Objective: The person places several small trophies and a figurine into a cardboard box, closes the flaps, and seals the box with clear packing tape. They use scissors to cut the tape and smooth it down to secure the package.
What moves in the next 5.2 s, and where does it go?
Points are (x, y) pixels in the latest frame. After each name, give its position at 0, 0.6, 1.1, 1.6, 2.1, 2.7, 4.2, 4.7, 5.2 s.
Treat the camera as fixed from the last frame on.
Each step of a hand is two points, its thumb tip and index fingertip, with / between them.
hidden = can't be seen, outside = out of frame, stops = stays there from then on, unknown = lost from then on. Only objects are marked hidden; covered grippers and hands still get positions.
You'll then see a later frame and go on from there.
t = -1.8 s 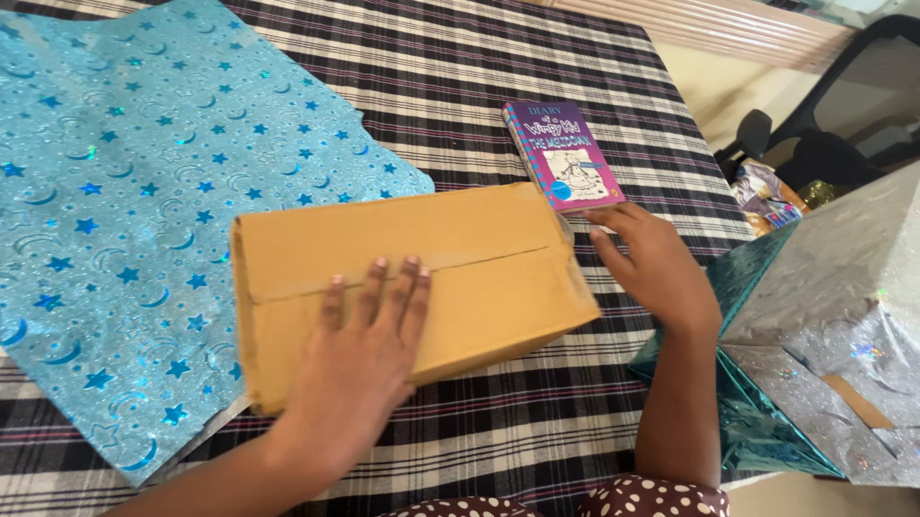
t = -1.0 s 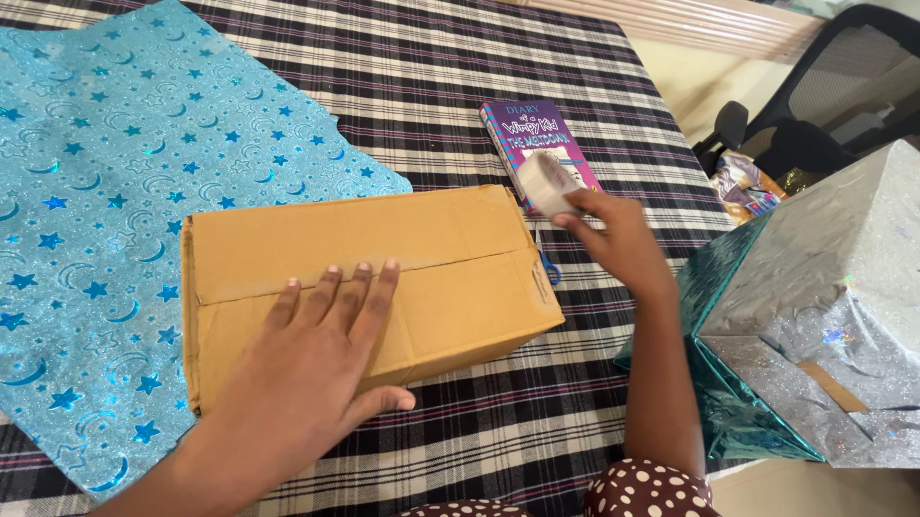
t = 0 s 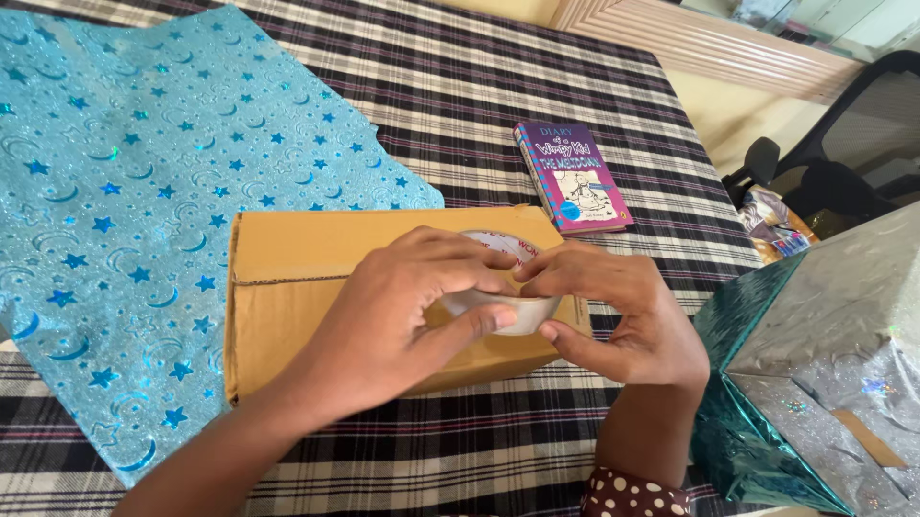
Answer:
roll of clear packing tape: (497, 281) (526, 230) (524, 223) (511, 228) (501, 239) (503, 271) (493, 293) (479, 289) (482, 280)
left hand: (504, 323)/(512, 289) (501, 306)/(456, 279) (464, 275)/(449, 257) (434, 269)/(420, 267) (427, 270)/(417, 260) (390, 264)/(346, 291) (348, 243)/(335, 242) (467, 322)/(449, 264) (456, 323)/(475, 298)
right hand: (549, 336)/(531, 292) (544, 304)/(540, 270) (516, 295)/(512, 269) (499, 299)/(496, 277) (534, 313)/(536, 279) (563, 333)/(550, 297) (570, 331)/(546, 306) (543, 333)/(522, 301) (531, 337)/(506, 294)

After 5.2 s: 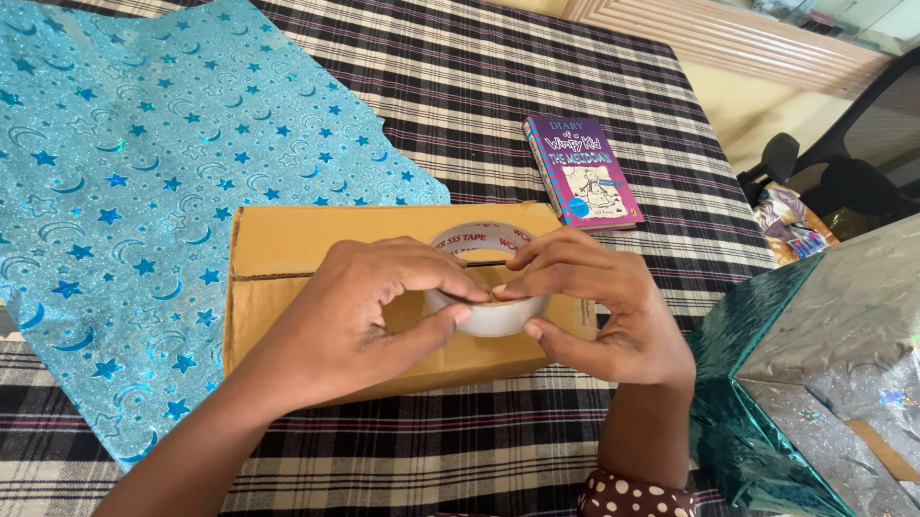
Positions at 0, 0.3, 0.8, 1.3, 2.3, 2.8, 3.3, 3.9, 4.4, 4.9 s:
roll of clear packing tape: (486, 279) (487, 279) (482, 274) (486, 245) (457, 241) (456, 282) (462, 293) (464, 293) (458, 301) (462, 309)
left hand: (459, 322)/(478, 297) (460, 329)/(465, 304) (454, 326)/(456, 305) (472, 322)/(497, 281) (484, 314)/(491, 254) (503, 339)/(495, 218) (503, 355)/(490, 188) (498, 335)/(463, 166) (498, 344)/(507, 280) (504, 349)/(482, 261)
right hand: (535, 337)/(511, 293) (531, 338)/(511, 296) (521, 337)/(502, 297) (545, 275)/(557, 240) (508, 261)/(519, 255) (512, 272)/(518, 268) (509, 283)/(521, 263) (538, 275)/(603, 248) (552, 287)/(608, 223) (548, 280)/(638, 237)

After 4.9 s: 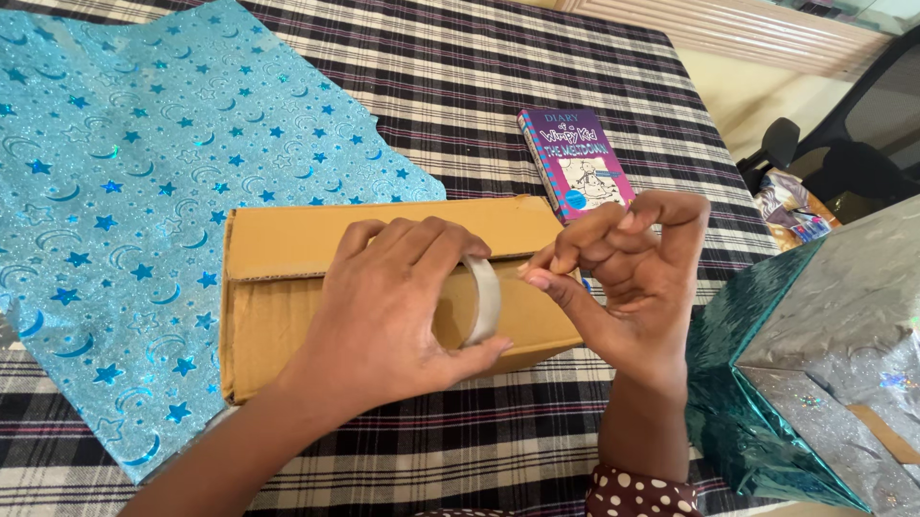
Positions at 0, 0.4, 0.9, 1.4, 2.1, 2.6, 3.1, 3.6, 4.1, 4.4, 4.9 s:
roll of clear packing tape: (454, 306) (440, 308) (447, 320) (449, 301) (461, 321) (460, 337) (450, 264) (462, 262) (441, 315) (447, 342) (425, 322)
left hand: (498, 344)/(473, 257) (489, 321)/(449, 249) (492, 343)/(509, 267) (503, 310)/(484, 209) (482, 387)/(521, 271) (484, 386)/(499, 240) (522, 257)/(489, 268) (541, 263)/(489, 267) (521, 317)/(465, 313) (525, 338)/(446, 325) (502, 328)/(462, 239)
right hand: (540, 275)/(627, 229) (553, 268)/(637, 215) (559, 251)/(625, 185) (595, 239)/(692, 197) (634, 219)/(704, 172) (745, 249)/(799, 223) (616, 237)/(634, 213) (597, 241)/(614, 225) (598, 259)/(616, 237) (607, 264)/(630, 241) (592, 261)/(598, 241)

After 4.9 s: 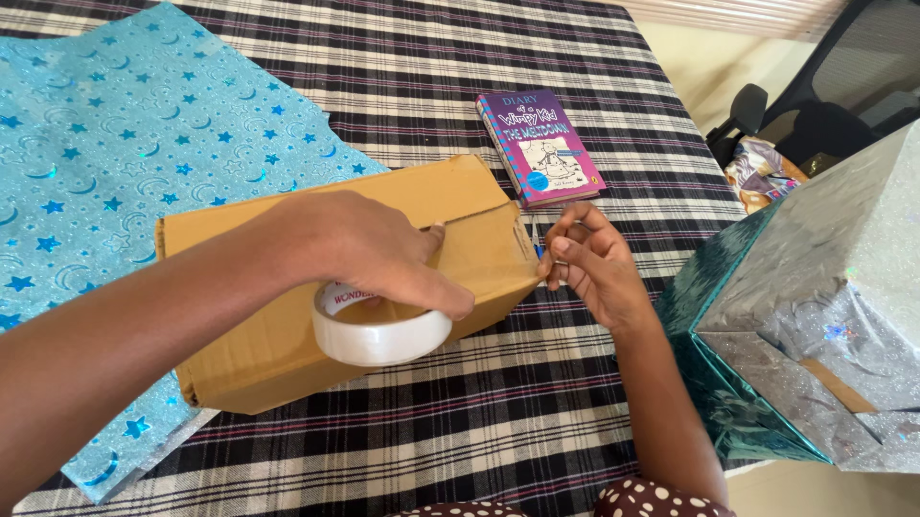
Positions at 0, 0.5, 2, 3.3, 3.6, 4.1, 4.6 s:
roll of clear packing tape: (382, 316) (373, 309) (384, 347) (391, 285) (383, 264) stops
left hand: (456, 316)/(419, 230) (442, 316)/(425, 227) (454, 356)/(391, 303) (453, 289)/(412, 232) (440, 264)/(404, 237) (440, 261)/(406, 242) (450, 252)/(418, 231)
right hand: (552, 243)/(557, 223) (512, 240)/(515, 204) (502, 247)/(501, 215) (529, 208)/(546, 192) (529, 210)/(540, 196) (510, 222)/(505, 206) (533, 220)/(535, 213)

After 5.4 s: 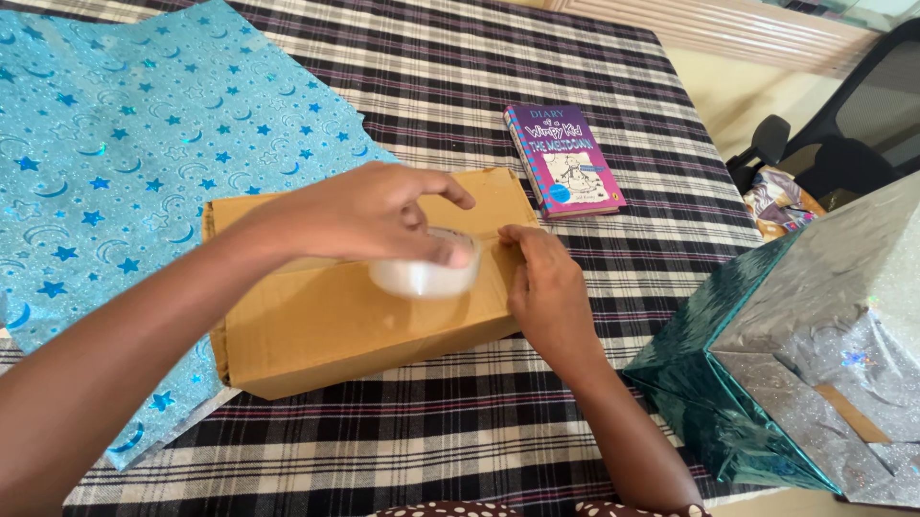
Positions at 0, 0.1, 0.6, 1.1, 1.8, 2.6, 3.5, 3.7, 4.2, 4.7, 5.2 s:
roll of clear packing tape: (424, 263) (427, 284) (434, 268) (428, 244) (326, 232) (320, 273) (235, 276) (234, 275) (175, 268) (128, 278) (91, 291)
left hand: (459, 263)/(452, 206) (430, 283)/(453, 211) (421, 304)/(395, 287) (423, 247)/(399, 250) (356, 221)/(329, 228) (307, 310)/(297, 306) (247, 279)/(216, 288) (196, 300)/(194, 303) (179, 265)/(205, 248) (138, 281)/(134, 286) (98, 299)/(94, 291)
right hand: (526, 265)/(510, 230) (527, 263)/(510, 230) (537, 262)/(530, 217) (541, 260)/(575, 194) (543, 266)/(563, 191) (543, 264)/(556, 195) (542, 263)/(543, 203) (541, 264)/(543, 205) (541, 268)/(539, 209) (540, 266)/(536, 209) (538, 264)/(532, 210)

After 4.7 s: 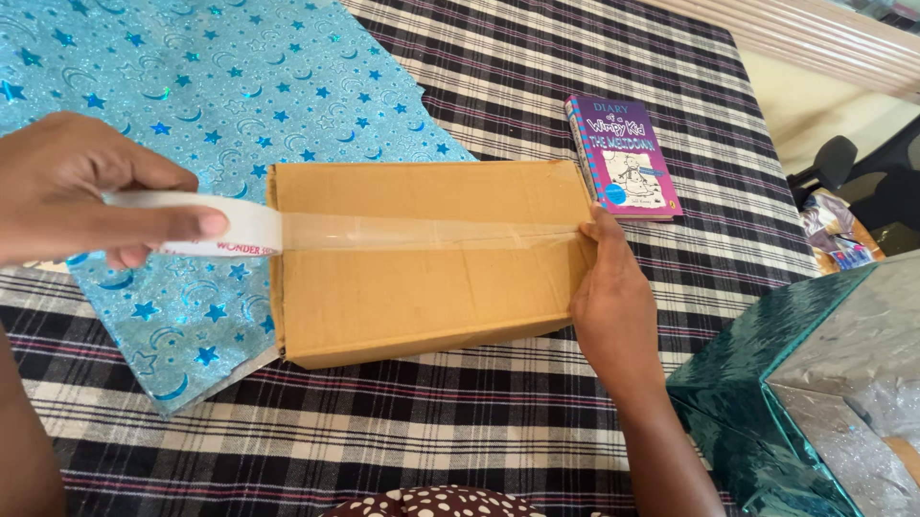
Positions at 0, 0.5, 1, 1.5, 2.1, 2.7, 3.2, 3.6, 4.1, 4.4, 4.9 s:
brown cardboard box: (431, 258) (430, 259) (434, 257) (442, 254) (440, 255) (444, 246) (450, 246) (448, 237) (499, 199) (502, 209) (503, 213)
roll of clear packing tape: (195, 225) (155, 233) (146, 258) (144, 265) (153, 264) (196, 265) (202, 278) stops
left hand: (197, 228)/(192, 233) (158, 241)/(154, 233) (176, 260)/(153, 266) (176, 270)/(134, 273) (186, 268)/(152, 278) (216, 282)/(229, 259) (243, 175)/(277, 132) (294, 270)/(344, 188) (452, 318)/(425, 233) (446, 264)/(423, 248) (510, 173)/(494, 72)
right hand: (597, 265)/(602, 205) (595, 263)/(598, 205) (595, 259)/(594, 206) (606, 264)/(626, 194) (603, 265)/(638, 190) (599, 256)/(610, 198) (494, 441)/(494, 418) (510, 331)/(508, 312) (568, 226)/(564, 211) (579, 222)/(580, 184) (572, 457)/(617, 327)

